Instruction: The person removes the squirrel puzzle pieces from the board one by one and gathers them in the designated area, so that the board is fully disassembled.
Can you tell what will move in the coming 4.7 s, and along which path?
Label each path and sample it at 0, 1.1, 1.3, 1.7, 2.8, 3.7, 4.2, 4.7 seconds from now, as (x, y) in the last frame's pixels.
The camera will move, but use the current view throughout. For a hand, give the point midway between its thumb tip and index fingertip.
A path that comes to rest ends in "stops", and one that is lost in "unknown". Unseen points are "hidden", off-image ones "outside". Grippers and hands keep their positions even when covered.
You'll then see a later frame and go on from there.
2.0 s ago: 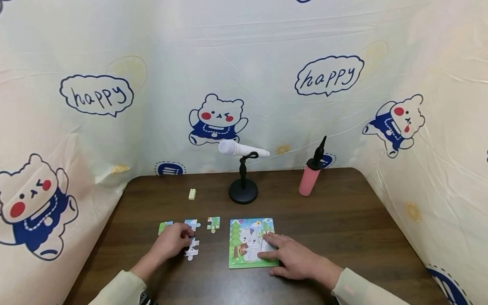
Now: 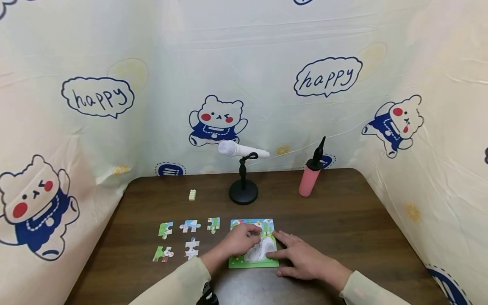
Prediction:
white and green puzzle piece with squirrel tail top: (267, 242) (267, 241) (267, 242) (267, 241) (216, 249) (214, 247) stops
left hand: (255, 236) (255, 236) (255, 237) (256, 237) (207, 244) (204, 242) (207, 240) (223, 238)

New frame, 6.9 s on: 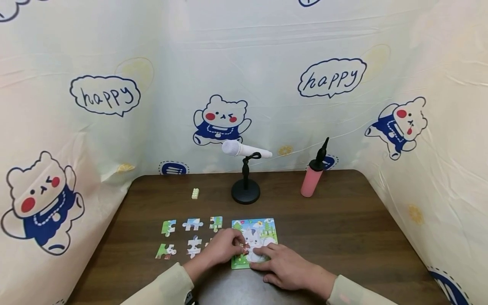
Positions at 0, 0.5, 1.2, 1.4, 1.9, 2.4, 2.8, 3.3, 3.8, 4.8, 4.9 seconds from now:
green corner puzzle piece with brown tree trunk: (240, 259) (221, 254) (158, 276) stops
left hand: (237, 249) (216, 244) (155, 266) (152, 268) (152, 268) (178, 248) (223, 241) (246, 247) (247, 251) stops

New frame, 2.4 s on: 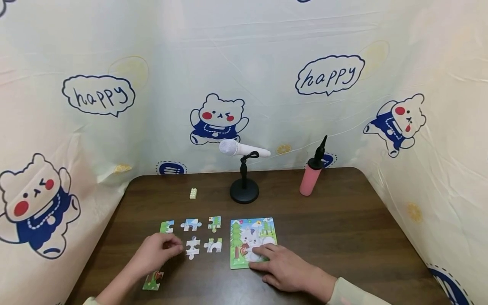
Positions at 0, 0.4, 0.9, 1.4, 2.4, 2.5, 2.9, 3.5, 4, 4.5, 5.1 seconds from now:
white puzzle piece with squirrel body and green edge: (253, 258) (253, 258) (253, 258) (253, 258) (255, 256) (255, 256) (236, 254) (190, 275) (187, 276) (188, 276) (182, 272)
left hand: (176, 250) (221, 241) (244, 247) (245, 251) (246, 252) (245, 251) (226, 250) (180, 271) (176, 272) (175, 269) (215, 250)
right hand: (248, 273) (249, 275) (261, 267) stops

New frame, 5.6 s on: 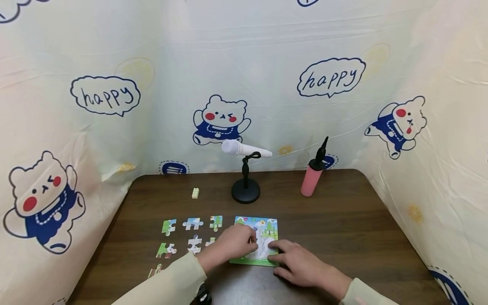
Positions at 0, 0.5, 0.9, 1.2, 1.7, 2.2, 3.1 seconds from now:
green corner puzzle piece with white tail base: (268, 255) (268, 255) (268, 255) (271, 256) (270, 250) (237, 258) (217, 270)
left hand: (248, 248) (261, 250) (260, 252) (258, 253) (258, 247) (228, 253) (205, 267)
right hand: (263, 265) (268, 245) stops

